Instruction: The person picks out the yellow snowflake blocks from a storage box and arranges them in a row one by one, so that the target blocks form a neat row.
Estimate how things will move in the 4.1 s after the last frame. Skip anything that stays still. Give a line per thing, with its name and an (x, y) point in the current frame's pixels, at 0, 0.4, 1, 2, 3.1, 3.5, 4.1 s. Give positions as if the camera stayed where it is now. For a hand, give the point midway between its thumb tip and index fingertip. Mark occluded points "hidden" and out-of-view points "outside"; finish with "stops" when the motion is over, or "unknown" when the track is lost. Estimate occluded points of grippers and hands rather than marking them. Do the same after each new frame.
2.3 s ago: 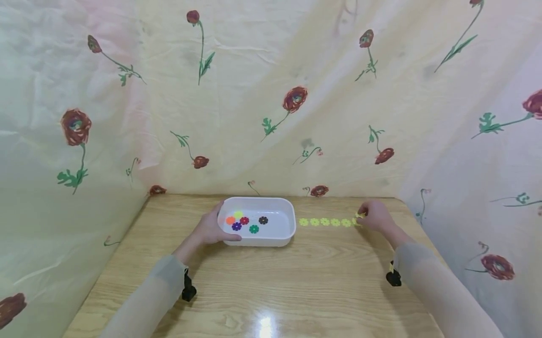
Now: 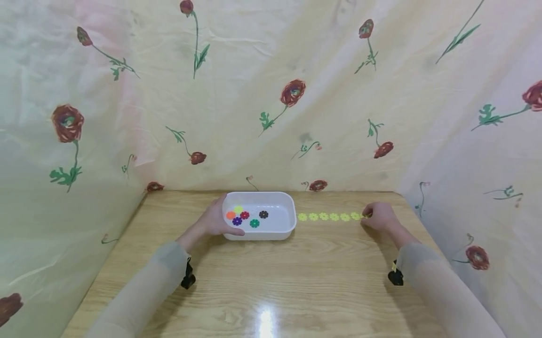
right hand: (373, 219) (363, 201) (306, 186) (269, 189) (252, 200) (249, 203) (246, 208)

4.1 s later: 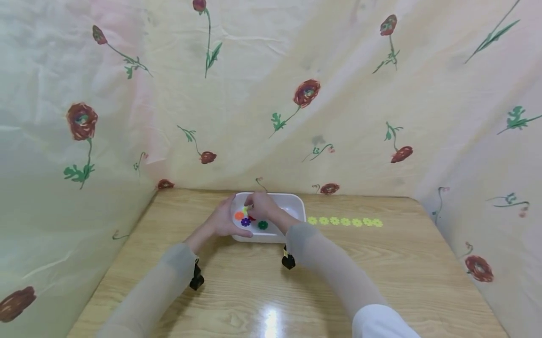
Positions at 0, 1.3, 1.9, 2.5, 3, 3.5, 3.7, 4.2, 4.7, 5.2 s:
yellow snowflake block: (246, 210) (249, 217) (260, 201) (292, 191) (313, 192) (332, 195) (337, 196) (353, 202) (367, 212) (380, 218)
right hand: (255, 209) (256, 220) (266, 204) (298, 193) (321, 193) (338, 196) (344, 198) (359, 204) (373, 213) (386, 219)

